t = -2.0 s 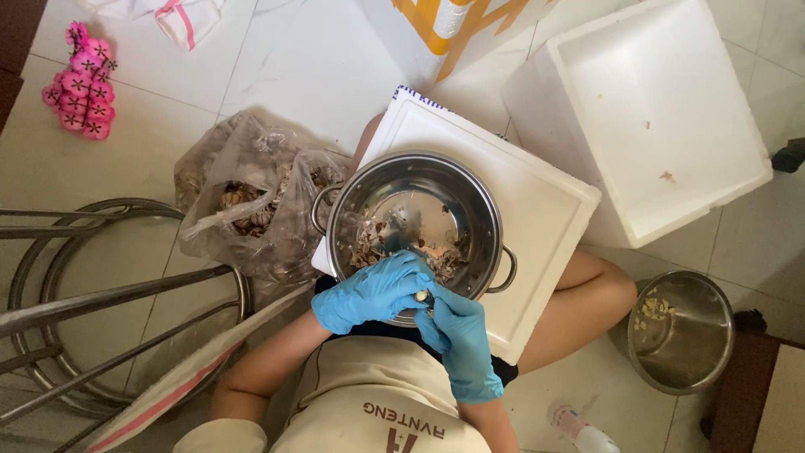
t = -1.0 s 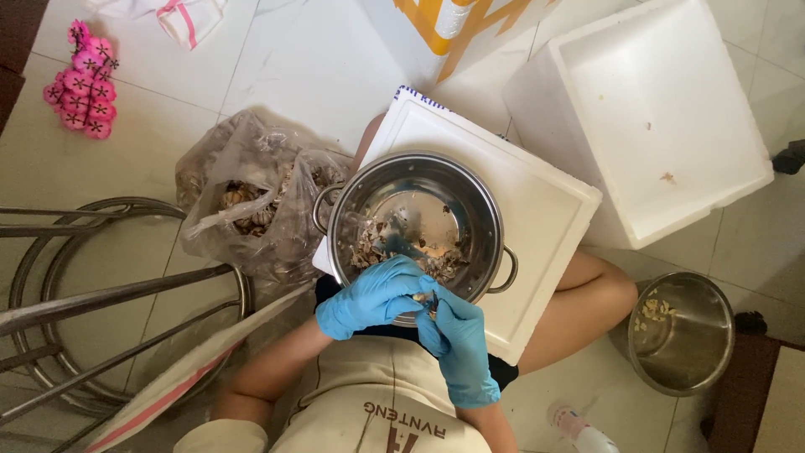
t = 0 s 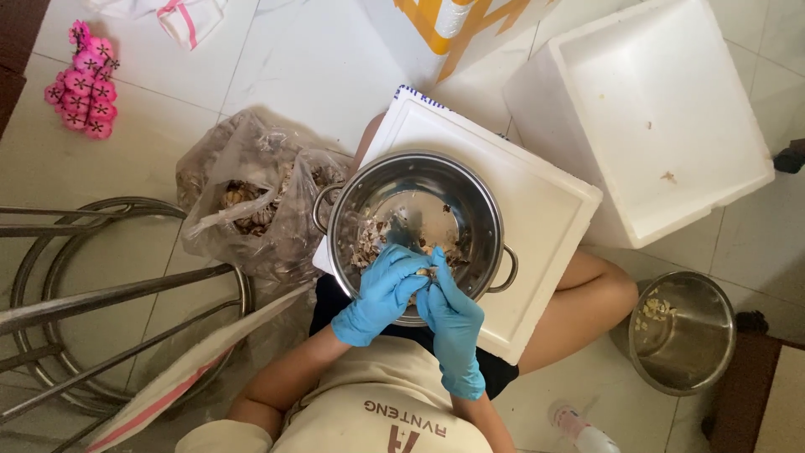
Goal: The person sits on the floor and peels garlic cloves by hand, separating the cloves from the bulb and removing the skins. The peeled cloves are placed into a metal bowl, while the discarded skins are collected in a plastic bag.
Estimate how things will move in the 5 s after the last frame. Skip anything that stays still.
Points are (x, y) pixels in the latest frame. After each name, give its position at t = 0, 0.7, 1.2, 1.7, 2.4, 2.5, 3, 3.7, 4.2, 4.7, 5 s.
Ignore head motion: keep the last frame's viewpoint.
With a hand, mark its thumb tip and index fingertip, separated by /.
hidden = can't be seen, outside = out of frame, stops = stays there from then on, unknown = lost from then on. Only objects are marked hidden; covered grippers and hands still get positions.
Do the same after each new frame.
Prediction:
garlic clove: (424, 272) (435, 264) (438, 262) (438, 260) (431, 256) (430, 254) (430, 257) stops
left hand: (423, 276)/(427, 262) (428, 266)/(429, 258) (429, 265)/(435, 254) (439, 258)/(434, 256) (427, 261)/(426, 246) (424, 261)/(425, 246) (425, 262)/(426, 244) (424, 254)/(421, 246) (412, 248)/(414, 243) stops
right hand: (430, 291)/(436, 258) (436, 276)/(441, 253) (443, 276)/(439, 247) (445, 272)/(444, 247) (425, 272)/(440, 248) (427, 273)/(437, 247) (431, 271)/(437, 251) (433, 277)/(435, 257) (426, 279)/(431, 254) stops

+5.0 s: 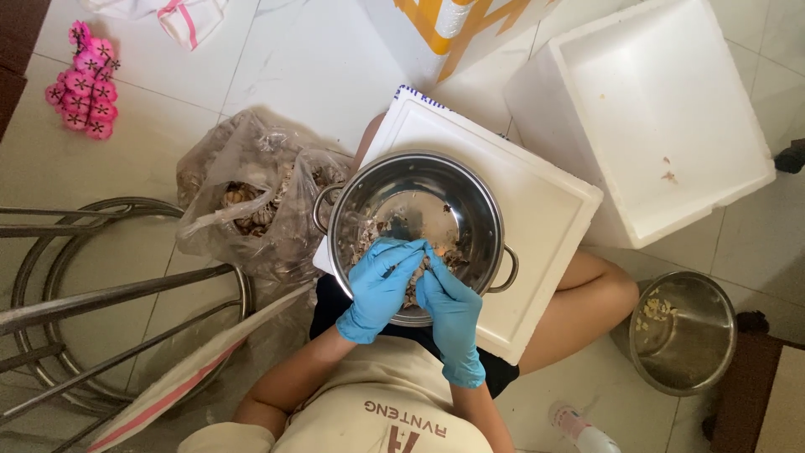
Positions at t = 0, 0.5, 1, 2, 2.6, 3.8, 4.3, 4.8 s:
left hand: (412, 248)/(419, 242) (417, 251)/(418, 240) (428, 258)/(419, 245) (428, 255)/(422, 245) (407, 252)/(419, 233) (428, 265)/(435, 239) (427, 264)/(434, 238) (415, 252)/(431, 236)
right hand: (426, 279)/(428, 254) (428, 277)/(430, 254) (427, 277)/(429, 256) (430, 276)/(430, 256) (430, 276)/(431, 259) (434, 275)/(440, 255) (433, 271)/(441, 252) (440, 266)/(439, 246)

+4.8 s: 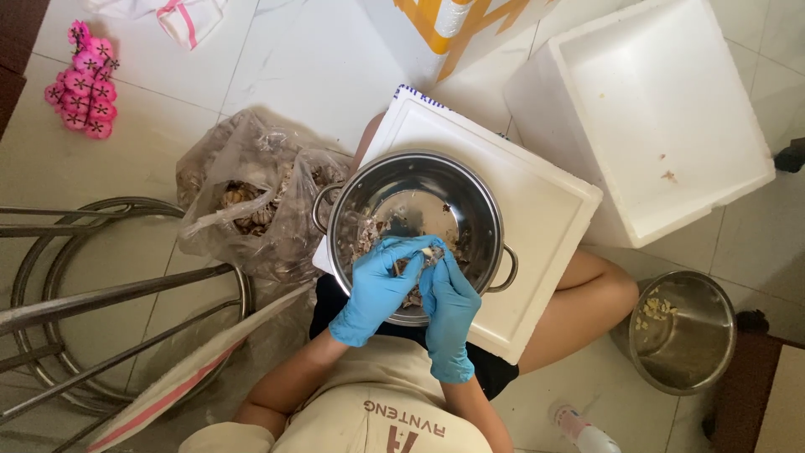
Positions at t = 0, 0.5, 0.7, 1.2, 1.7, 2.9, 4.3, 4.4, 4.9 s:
garlic clove: (428, 253) (427, 245) (428, 245) (428, 250) (427, 249) (425, 247) (412, 239) stops
left hand: (414, 251)/(430, 236) (429, 253)/(427, 236) (422, 250)/(428, 228) (421, 262)/(425, 237) (418, 252)/(426, 242) (417, 243)/(422, 235) (404, 234)/(408, 228) stops
right hand: (440, 266)/(439, 245) (433, 268)/(449, 248) (423, 268)/(447, 244) (430, 270)/(435, 243) (430, 270)/(435, 245) (428, 265)/(432, 243) (433, 257)/(436, 231) stops

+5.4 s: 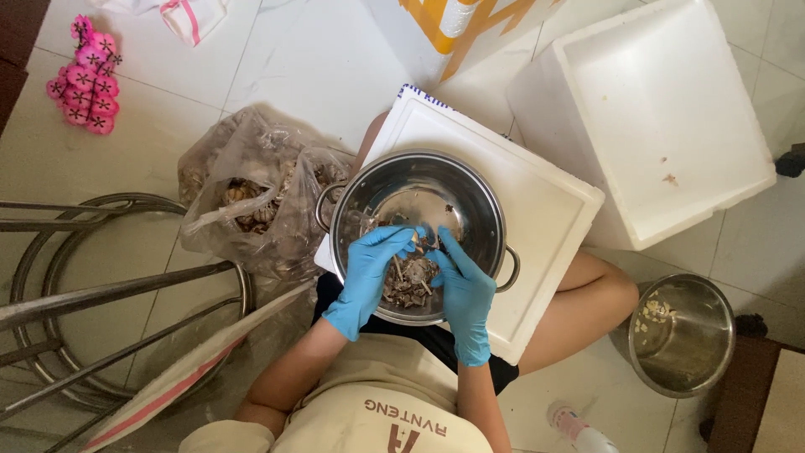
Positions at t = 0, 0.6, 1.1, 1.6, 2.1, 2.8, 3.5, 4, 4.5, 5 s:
small paring knife: (434, 247) hidden hidden hidden hidden hidden hidden hidden hidden (427, 282)
left hand: (406, 234)/(411, 229) (420, 243)/(424, 240) (417, 243)/(422, 246) (415, 246)/(422, 249) (418, 250)/(421, 240) (423, 248)/(418, 238) (424, 244)/(422, 239) (417, 236)/(424, 242) (415, 239)/(422, 246) (419, 237)/(421, 239)
right hand: (436, 253)/(445, 232) (423, 263)/(433, 233) (425, 267)/(431, 237) (419, 266)/(431, 239) (425, 267)/(430, 242) (425, 268)/(430, 247) (423, 263)/(432, 243) (420, 266)/(429, 240) (418, 262)/(413, 257) (429, 263)/(423, 243)

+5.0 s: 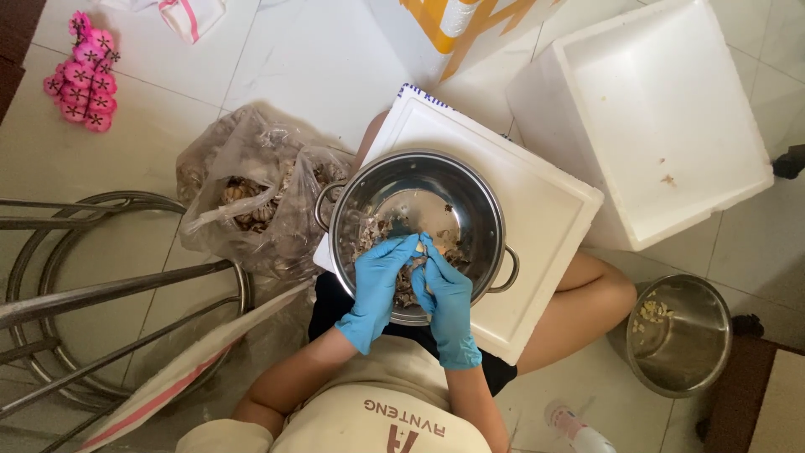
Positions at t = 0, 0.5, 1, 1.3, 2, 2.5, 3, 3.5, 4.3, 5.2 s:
garlic clove: (420, 248) (417, 247) (416, 248) (418, 251) (417, 249) (419, 252) (421, 249) (423, 248) (422, 244) (408, 237)
small paring knife: (426, 282) hidden hidden hidden hidden hidden (426, 275) (425, 263) (426, 272) (435, 262)
right hand: (428, 263)/(423, 243) (419, 266)/(420, 238) (418, 267)/(420, 240) (422, 268)/(422, 246) (420, 270)/(422, 243) (423, 267)/(424, 245) (432, 269)/(425, 238) (428, 266)/(427, 239) (433, 261)/(428, 241) (447, 260)/(445, 238)

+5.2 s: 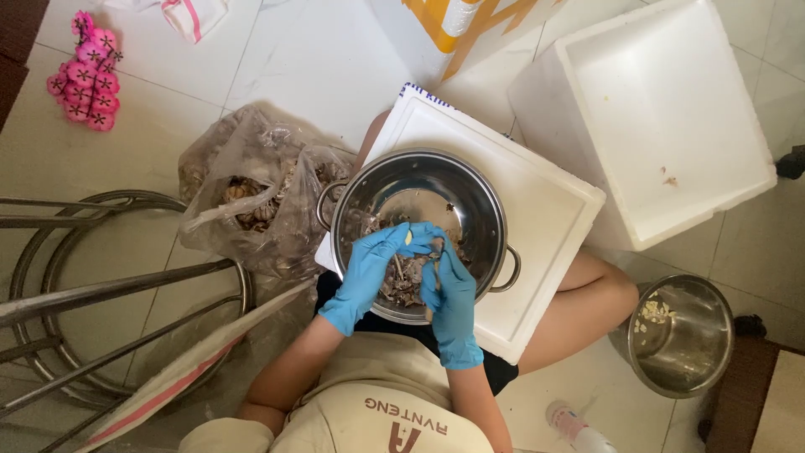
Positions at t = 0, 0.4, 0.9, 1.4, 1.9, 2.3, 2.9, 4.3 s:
garlic clove: (409, 237) (401, 234) (398, 234) (404, 235) (414, 244) (520, 267) (655, 295) hidden
small paring knife: (436, 262) (434, 256) (425, 248) (437, 249) (443, 258) (442, 264) (616, 319) (472, 265)
garlic bulb with papery skin: (410, 269) (410, 269) (410, 269) (410, 269) (410, 269) (410, 269) (411, 262) (433, 255)
left hand: (411, 230)/(416, 226) (406, 222)/(413, 220) (395, 223)/(406, 217) (407, 225)/(409, 219) (415, 238)/(414, 232) (412, 244)/(421, 233) (421, 264)/(421, 247) (444, 263)/(440, 235)
right hand: (449, 259)/(446, 237) (444, 253)/(433, 238) (429, 251)/(433, 227) (429, 255)/(435, 246) (426, 252)/(434, 240) (423, 245)/(434, 233) (672, 298)/(654, 285) (455, 259)/(456, 251)

